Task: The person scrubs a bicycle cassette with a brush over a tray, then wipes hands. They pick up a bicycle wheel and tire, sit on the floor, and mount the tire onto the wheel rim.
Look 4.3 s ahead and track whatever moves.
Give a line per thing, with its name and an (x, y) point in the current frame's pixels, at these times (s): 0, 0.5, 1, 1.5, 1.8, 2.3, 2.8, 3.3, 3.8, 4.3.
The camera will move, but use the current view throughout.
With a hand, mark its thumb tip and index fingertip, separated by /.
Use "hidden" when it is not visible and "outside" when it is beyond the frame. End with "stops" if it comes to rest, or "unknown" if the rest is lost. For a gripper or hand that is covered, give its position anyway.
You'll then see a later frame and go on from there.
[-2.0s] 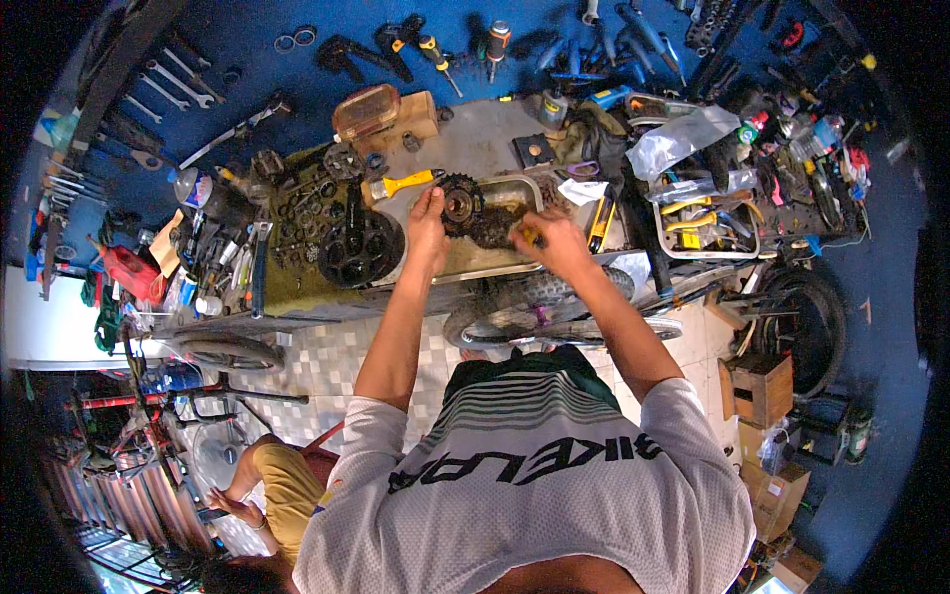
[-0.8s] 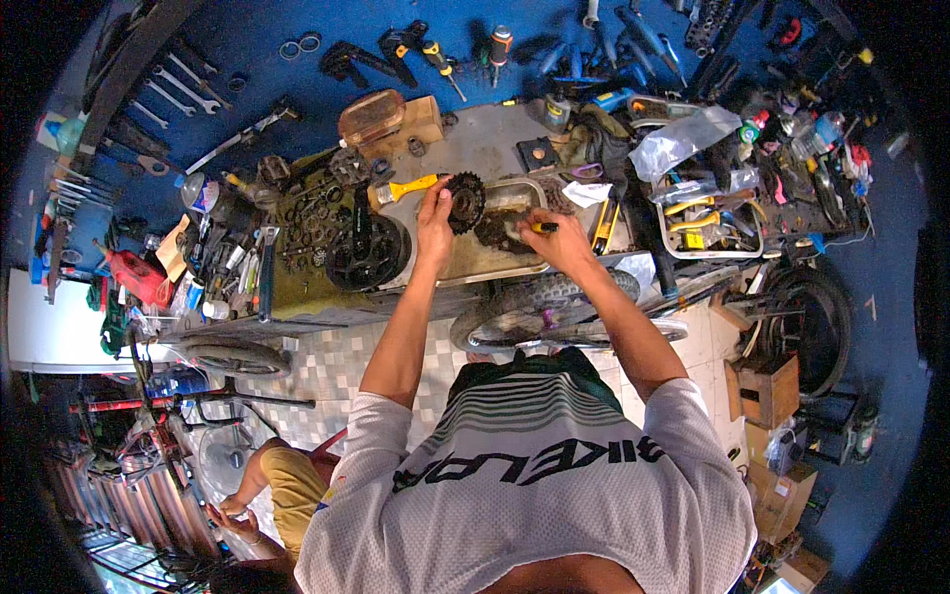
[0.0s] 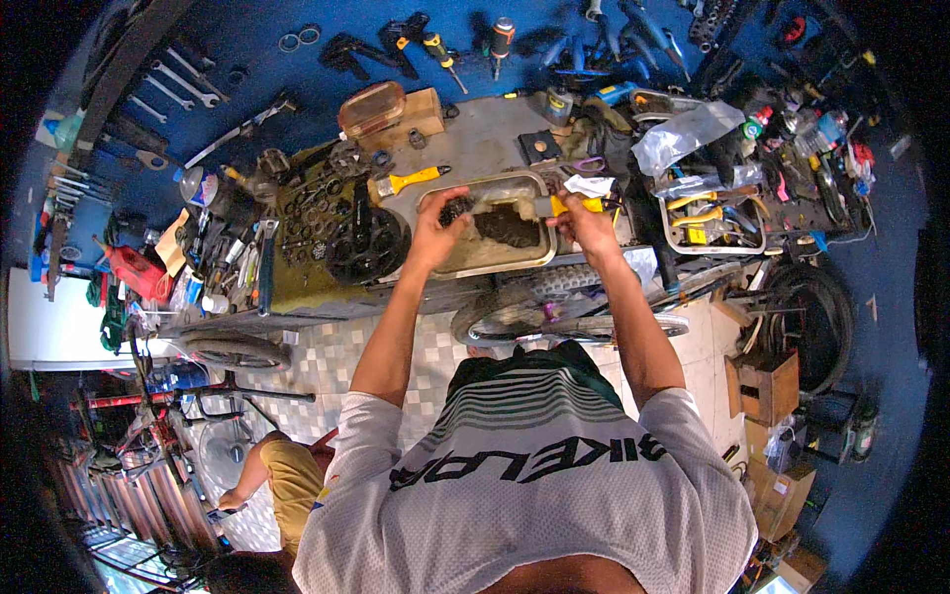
bicycle cassette: (456, 209) (477, 228) (481, 226) (478, 227) (455, 214) (466, 211) (468, 192) (475, 185) (462, 188) (460, 209)
yellow brush with black tip: (567, 205) (553, 226) (545, 230) (542, 239) (540, 238) (536, 231) (533, 216) (532, 199) (550, 200) (535, 224)
left hand: (469, 216)/(465, 191) (482, 254)/(486, 229) (463, 220)/(451, 203) (463, 226)/(452, 198) (462, 217)/(444, 191) (456, 195)/(445, 195) (469, 186)/(460, 179) (473, 188)/(463, 176) (448, 184)/(444, 178) (433, 179)/(445, 187)
right hand: (562, 194)/(554, 204) (539, 225)/(548, 221) (531, 231)/(543, 224) (529, 246)/(537, 226) (528, 244)/(532, 222) (531, 237)/(528, 222) (512, 223)/(513, 206) (514, 201)/(516, 193) (544, 187)/(536, 202) (527, 236)/(530, 213)

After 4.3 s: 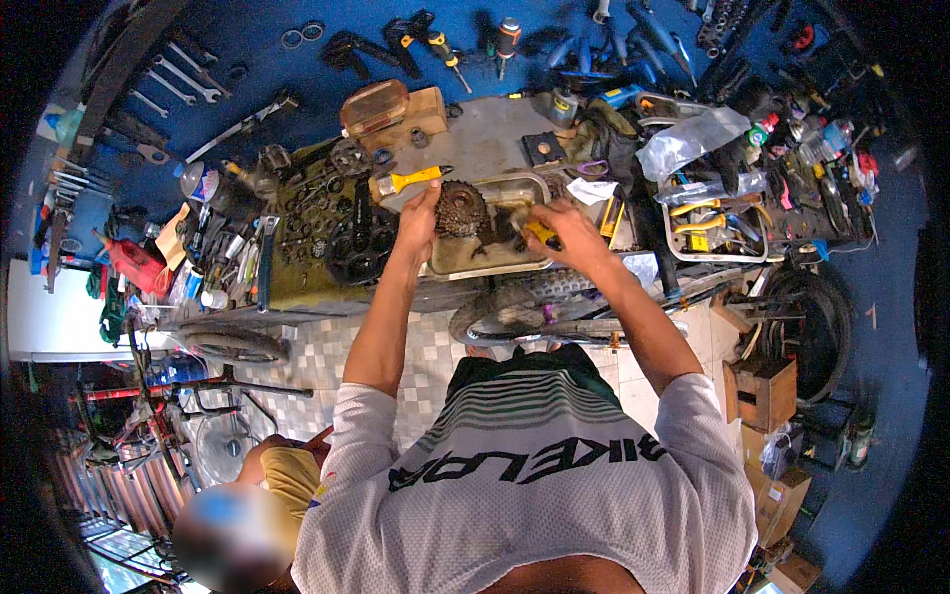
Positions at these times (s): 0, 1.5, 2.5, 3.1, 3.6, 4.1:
bicycle cassette: (460, 209) (478, 189) (471, 185) (472, 195) (466, 198) (463, 208)
yellow brush with black tip: (536, 227) (522, 204) (512, 196) (507, 214) (544, 219) (550, 203)
left hand: (433, 179)/(445, 187) (466, 186)/(460, 176) (449, 181)/(449, 177) (453, 185)/(452, 177) (440, 183)/(442, 180) (471, 222)/(455, 194)
right hand: (527, 239)/(531, 216) (510, 201)/(520, 200) (486, 198)/(496, 194) (490, 215)/(498, 203) (522, 220)/(527, 210) (529, 206)/(542, 200)

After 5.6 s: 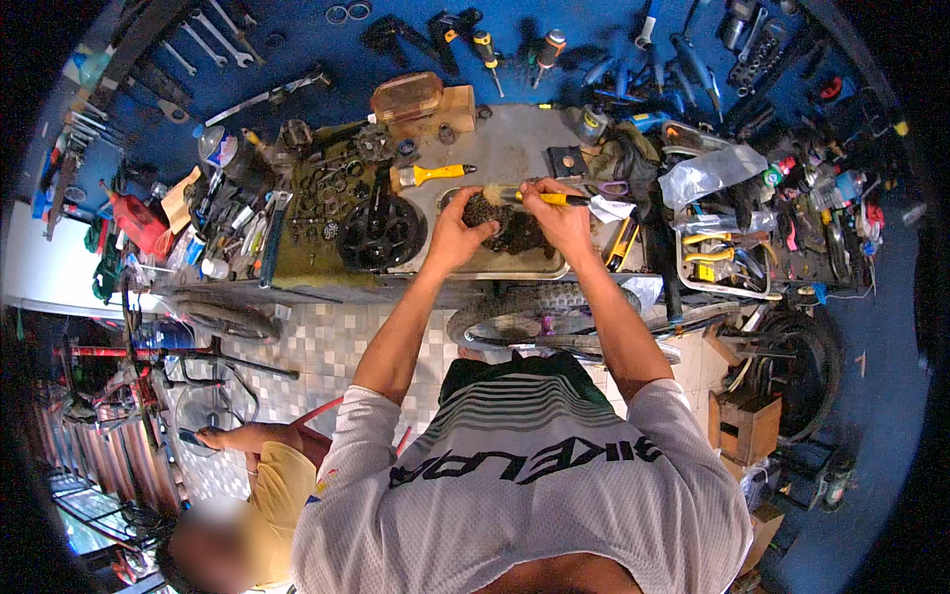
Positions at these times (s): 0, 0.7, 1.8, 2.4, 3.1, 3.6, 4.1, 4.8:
bicycle cassette: (479, 212) (474, 212) (478, 207) (479, 201) (485, 195) (484, 193) (474, 196) (479, 207)
yellow brush with black tip: (537, 196) (543, 246) (540, 189) (547, 197) (554, 201) (571, 217) (550, 245) (549, 191)
left hand: (493, 222)/(482, 190) (479, 219)/(462, 193) (493, 221)/(480, 189) (494, 217)/(481, 184) (501, 211)/(485, 180) (488, 198)/(469, 171) (474, 205)/(457, 175) (492, 214)/(486, 196)
right hand: (524, 191)/(533, 198) (528, 256)/(540, 233) (513, 181)/(518, 183) (526, 185)/(524, 189) (534, 191)/(534, 193) (548, 202)/(546, 207) (532, 248)/(548, 229) (524, 183)/(532, 186)

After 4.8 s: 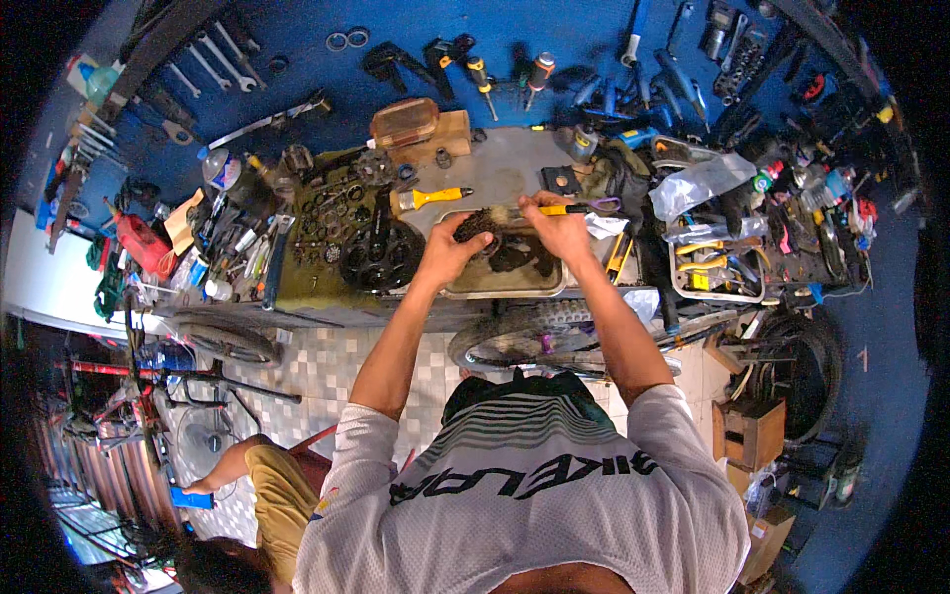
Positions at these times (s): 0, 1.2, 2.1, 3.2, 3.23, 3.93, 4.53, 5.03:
yellow brush with black tip: (543, 211) (529, 226) (551, 230) (534, 223) (526, 227) (539, 211) (561, 236) (566, 226)
left hand: (489, 235)/(483, 218) (485, 240)/(474, 222) (466, 234)/(460, 217) (491, 259)/(484, 229) (492, 258)/(485, 228) (492, 242)/(482, 209) (483, 227)/(469, 201) (481, 234)/(462, 204)
right hand: (519, 204)/(527, 206) (504, 219)/(514, 220) (526, 229)/(534, 224) (507, 220)/(516, 218) (508, 220)/(515, 218) (521, 209)/(527, 210) (540, 238)/(547, 238) (538, 221)/(544, 223)

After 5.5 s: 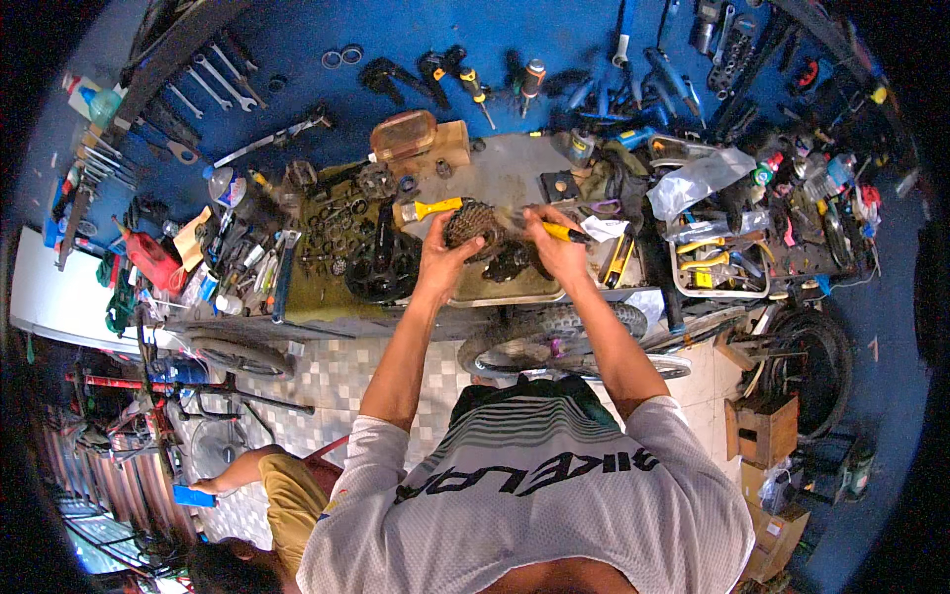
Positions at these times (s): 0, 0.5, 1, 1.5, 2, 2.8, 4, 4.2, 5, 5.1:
yellow brush with black tip: (549, 229) (542, 272) (547, 271) (506, 245) (530, 235) (531, 224) (558, 257) (545, 271) (558, 249) (541, 239)
left hand: (479, 241)/(460, 212) (485, 249)/(467, 217) (474, 238)/(465, 217) (484, 251)/(473, 227) (484, 249)/(472, 224) (483, 243)/(472, 218) (466, 233)/(448, 203) (479, 247)/(468, 213) (481, 262)/(471, 232) (482, 267)/(473, 235)
right hand: (526, 220)/(530, 222) (531, 281)/(542, 263) (532, 280)/(541, 256) (496, 239)/(502, 231) (511, 232)/(519, 227) (516, 219)/(523, 220) (542, 264)/(551, 253) (538, 278)/(547, 259) (537, 251)/(545, 241) (519, 243)/(525, 238)

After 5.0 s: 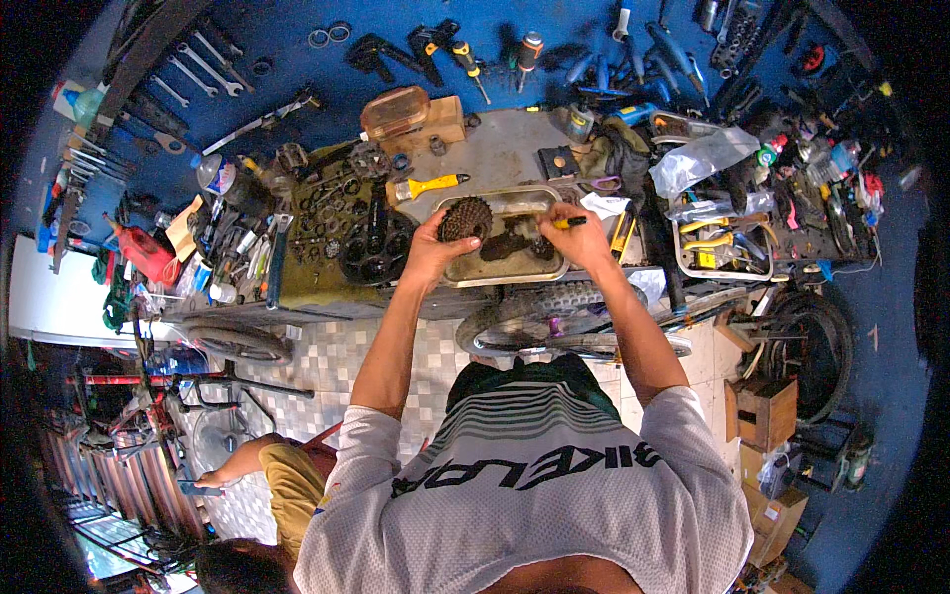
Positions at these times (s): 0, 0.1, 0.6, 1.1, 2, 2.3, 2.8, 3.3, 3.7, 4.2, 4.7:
bicycle cassette: (465, 223) (465, 223) (460, 226) (469, 212) (464, 205) (480, 201) (479, 213) (468, 220) (475, 224) (473, 216) (482, 216)
yellow brush with black tip: (558, 226) (541, 216) (513, 215) (544, 203) (554, 227) (558, 231) (558, 227) (540, 199) (521, 211) (547, 205) (522, 216)
left hand: (478, 240)/(467, 210) (479, 245)/(470, 212) (475, 238)/(465, 205) (481, 227)/(471, 192) (457, 212)/(440, 187) (475, 216)/(459, 182) (469, 208)/(467, 196) (486, 235)/(475, 205) (492, 239)/(483, 208) stops
right hand: (536, 228)/(544, 217) (518, 220)/(524, 214) (496, 213)/(502, 207) (525, 191)/(532, 203) (533, 213)/(537, 223) (543, 235)/(551, 226) (540, 224)/(556, 223) (513, 199)/(523, 199) (499, 206)/(508, 204) (511, 206)/(520, 209) (498, 214)/(505, 212)

